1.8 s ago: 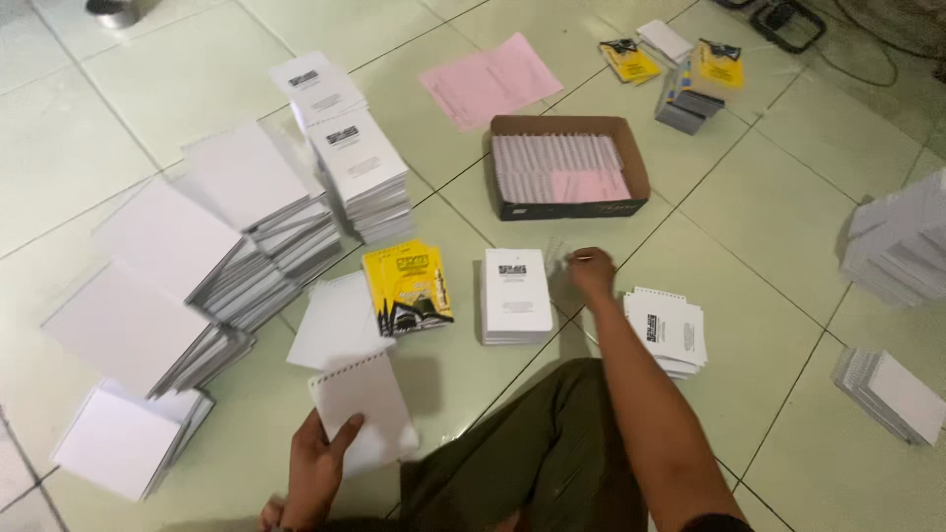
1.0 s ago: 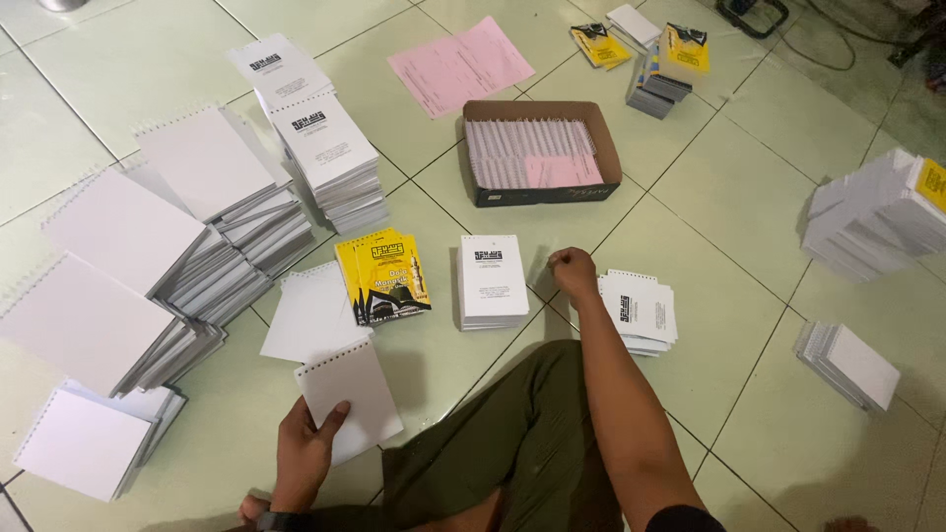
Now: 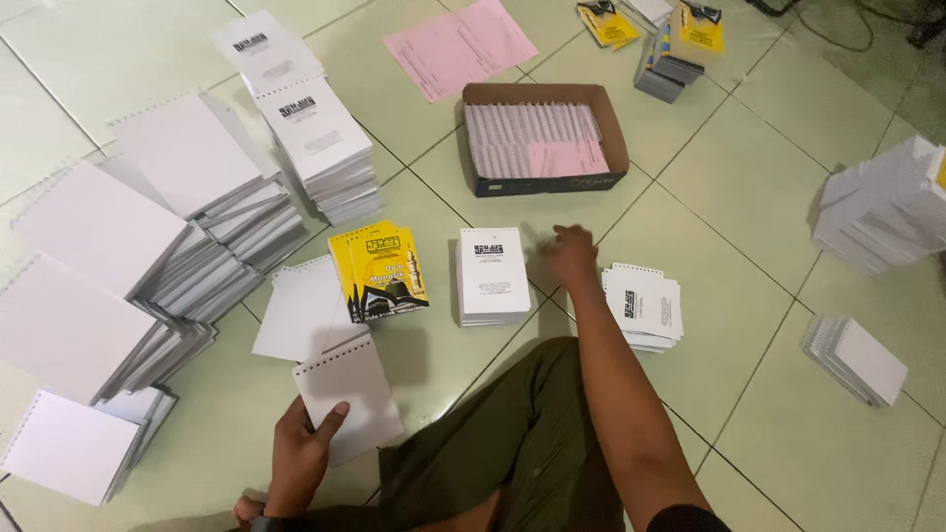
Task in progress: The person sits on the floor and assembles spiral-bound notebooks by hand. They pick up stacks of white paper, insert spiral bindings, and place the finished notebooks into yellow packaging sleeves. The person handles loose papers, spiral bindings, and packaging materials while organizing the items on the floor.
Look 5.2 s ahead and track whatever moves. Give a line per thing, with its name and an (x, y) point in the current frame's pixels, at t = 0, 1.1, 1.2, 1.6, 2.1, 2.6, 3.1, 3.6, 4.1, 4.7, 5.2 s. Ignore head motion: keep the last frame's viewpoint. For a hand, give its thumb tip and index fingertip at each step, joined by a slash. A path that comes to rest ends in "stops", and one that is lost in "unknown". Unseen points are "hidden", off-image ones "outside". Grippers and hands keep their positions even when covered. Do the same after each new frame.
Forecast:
white punched notepad: (349, 396) (334, 394) (314, 397) (294, 404) (302, 407) (358, 460) (365, 475) (370, 478) (365, 493) stops
white wire spiral binding: hidden (529, 272) (464, 331) (420, 371) (387, 373) (374, 389) (377, 404) (388, 404) (391, 427) (404, 430) (385, 412)
white wire spiral binding: hidden (526, 283) (461, 342) (404, 381) (388, 435) (388, 435) hidden hidden hidden hidden hidden
left hand: (341, 405)/(338, 394) (330, 403)/(325, 395) (305, 402)/(298, 388) (286, 408)/(286, 408) (290, 410)/(290, 408) (353, 456)/(359, 439) (358, 463)/(368, 447) (356, 475)/(370, 448) (355, 484)/(370, 454) stops
right hand: (543, 246)/(554, 226) (549, 277)/(537, 258) (474, 327)/(463, 315) (446, 362)/(444, 347) (406, 378)/(400, 362) (401, 406)/(376, 396) (385, 415)/(380, 400) (391, 430)/(381, 393) (356, 426)/(362, 414) (361, 423)/(373, 416) (360, 424)/(381, 419)

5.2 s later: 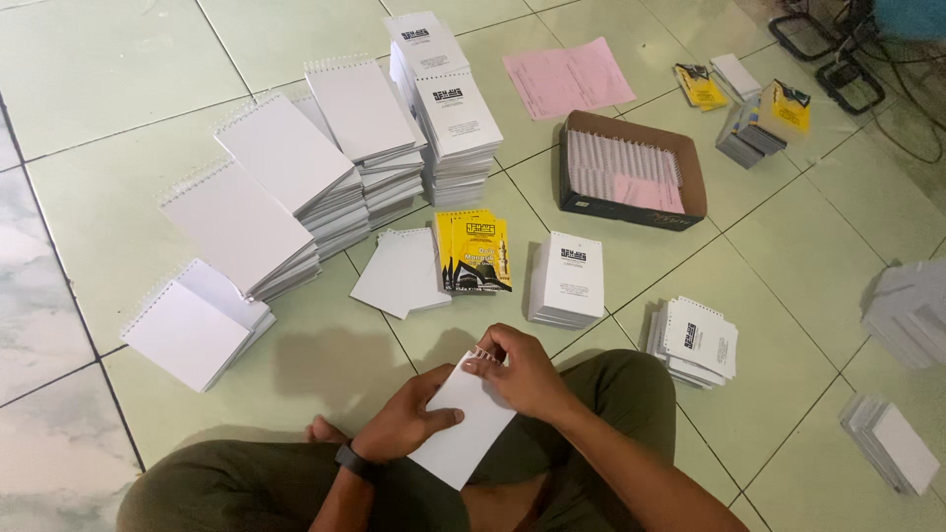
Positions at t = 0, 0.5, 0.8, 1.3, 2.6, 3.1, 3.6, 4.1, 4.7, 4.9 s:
white punched notepad: (464, 420) (467, 421) (465, 416) (455, 410) (455, 405) (460, 406) (464, 414) (467, 424) (472, 421) (484, 429)
white wire spiral binding: (489, 359) (491, 359) (489, 356) (478, 348) (476, 345) (482, 349) (482, 353) (490, 372) (496, 373) (514, 420)
left hand: (459, 414)/(470, 393) (464, 414)/(475, 388) (462, 409)/(476, 376) (453, 400)/(458, 368) (453, 396)/(457, 366) (459, 399)/(458, 372) (462, 406)/(467, 378) (464, 415)/(472, 390) (462, 426)/(475, 393) (436, 445)/(485, 411)
right hand: (465, 363)/(485, 364) (471, 361)/(491, 366) (477, 364)/(494, 369) (475, 362)/(491, 363) (495, 361)/(506, 361) (487, 371)/(510, 365) (483, 369)/(500, 367) (472, 368)/(486, 368) (486, 384)/(478, 364) (506, 432)/(501, 409)

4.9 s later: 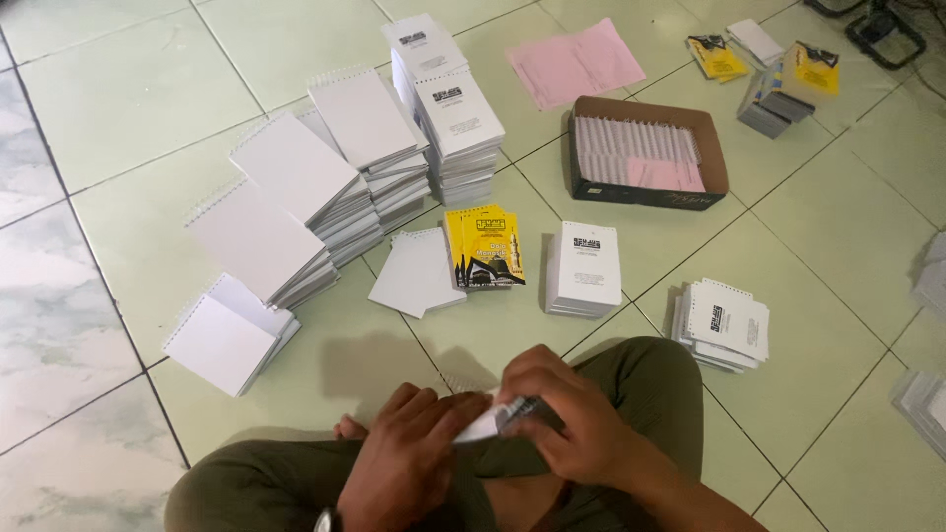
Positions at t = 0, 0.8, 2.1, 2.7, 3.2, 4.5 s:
white punched notepad: (485, 420) (457, 452) (462, 452) (458, 466) (400, 440) (225, 312)
white wire spiral binding: (514, 409) (545, 481) (483, 414) (481, 428) (381, 385) (188, 281)
left hand: (442, 437)/(486, 402) (475, 484)/(485, 467) (431, 478)/(435, 436) (439, 482)/(445, 429) (387, 449)/(364, 419) (216, 345)/(181, 330)
right hand: (504, 421)/(498, 400) (550, 487)/(523, 450) (481, 448)/(471, 399) (454, 444)/(467, 422) (426, 412)/(436, 357) (474, 396)/(461, 375)

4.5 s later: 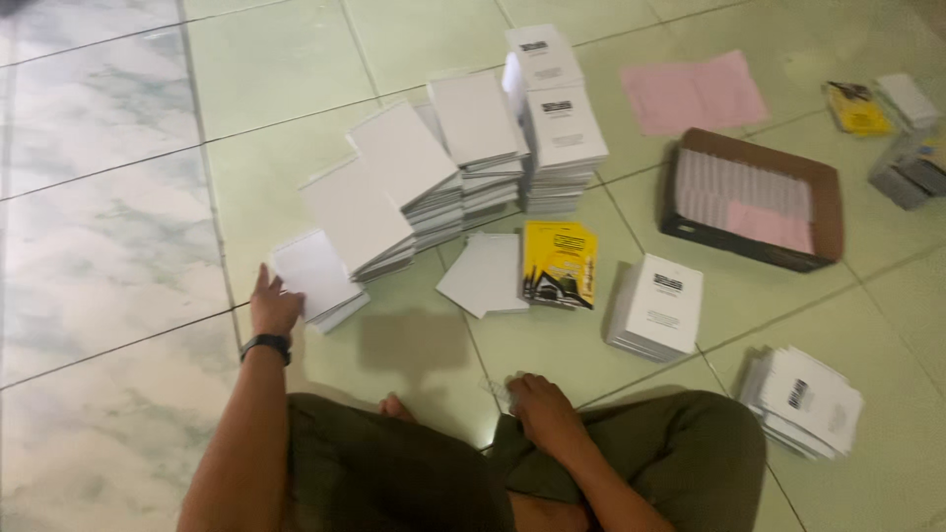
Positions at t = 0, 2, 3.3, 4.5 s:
white paper stack with printed logo: (810, 399) outside (546, 329) (536, 342)
right hand: (519, 409)/(510, 385) outside (554, 350)/(562, 326) (537, 361)/(545, 340)

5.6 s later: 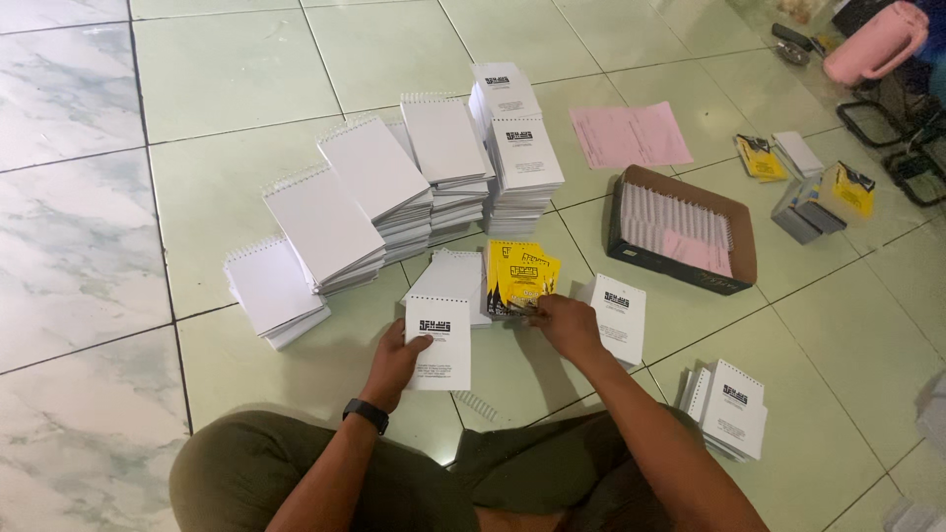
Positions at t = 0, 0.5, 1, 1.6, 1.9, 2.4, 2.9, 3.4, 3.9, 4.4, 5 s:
white paper stack with printed logo: (438, 343) (437, 350) (381, 339) (380, 340) (406, 351) (467, 350) (494, 345) stops
yellow printed cover: (525, 284) (452, 316) (381, 326) (380, 328) (400, 342) (435, 332) hidden hidden hidden hidden hidden
blank white punched sheet: (446, 276) (446, 276) (443, 287) (455, 283) (413, 320) (469, 346) (491, 350) stops
left hand: (434, 336)/(429, 321) (430, 330)/(431, 320) (374, 323)/(366, 314) (372, 327)/(364, 318) (390, 330)/(390, 322) (468, 347)/(446, 320) (471, 358)/(464, 331) (472, 356)/(466, 335) (472, 359)/(469, 344) (473, 359)/(477, 340) (466, 360)/(466, 342)
right hand: (537, 313)/(540, 314) (477, 339)/(470, 333) (437, 335)/(434, 299) (452, 310)/(448, 308) (438, 343)/(432, 338) (479, 366)/(478, 345) (508, 371)/(508, 356) (511, 362)/(509, 361) (515, 362)/(532, 334) (508, 366)/(505, 368) (515, 353)/(510, 338)

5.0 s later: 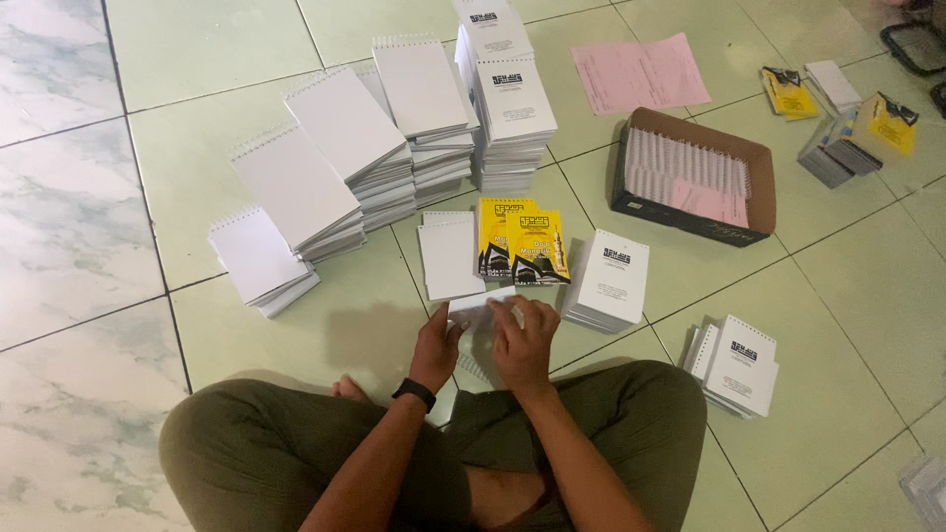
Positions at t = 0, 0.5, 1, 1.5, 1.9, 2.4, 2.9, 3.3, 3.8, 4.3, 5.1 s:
white wire spiral binding: (473, 368) (473, 368) (473, 368) (473, 368) (473, 368) (470, 361) (512, 318) (487, 323) (491, 334) (495, 344) (501, 362)
white paper stack with printed logo: (482, 306) (482, 309) (479, 309) (476, 309) (477, 310) (414, 308) (446, 346) (452, 367) (455, 370) (457, 378) (459, 388)
blank white punched sheet: (480, 312) (482, 313) (479, 312) (476, 312) (477, 312) (414, 308) (446, 346) (452, 367) (455, 370) (457, 378) (459, 388)
left hand: (455, 324)/(455, 305) (457, 321)/(454, 306) (455, 318)/(456, 310) (458, 321)/(450, 308) (463, 316)/(454, 307) (407, 302)/(400, 289) (443, 337)/(450, 317) (452, 354)/(461, 339) (460, 357)/(465, 340) (459, 365)/(467, 339) (459, 373)/(471, 351)
right hand: (500, 315)/(493, 300) (499, 318)/(502, 302) (497, 325)/(498, 319) (492, 326)/(499, 310) (492, 326)/(494, 316) (466, 362)/(465, 339) (510, 331)/(497, 317) (485, 335)/(490, 313) (488, 340)/(486, 319) (488, 350)/(490, 328) (477, 339)/(482, 339)

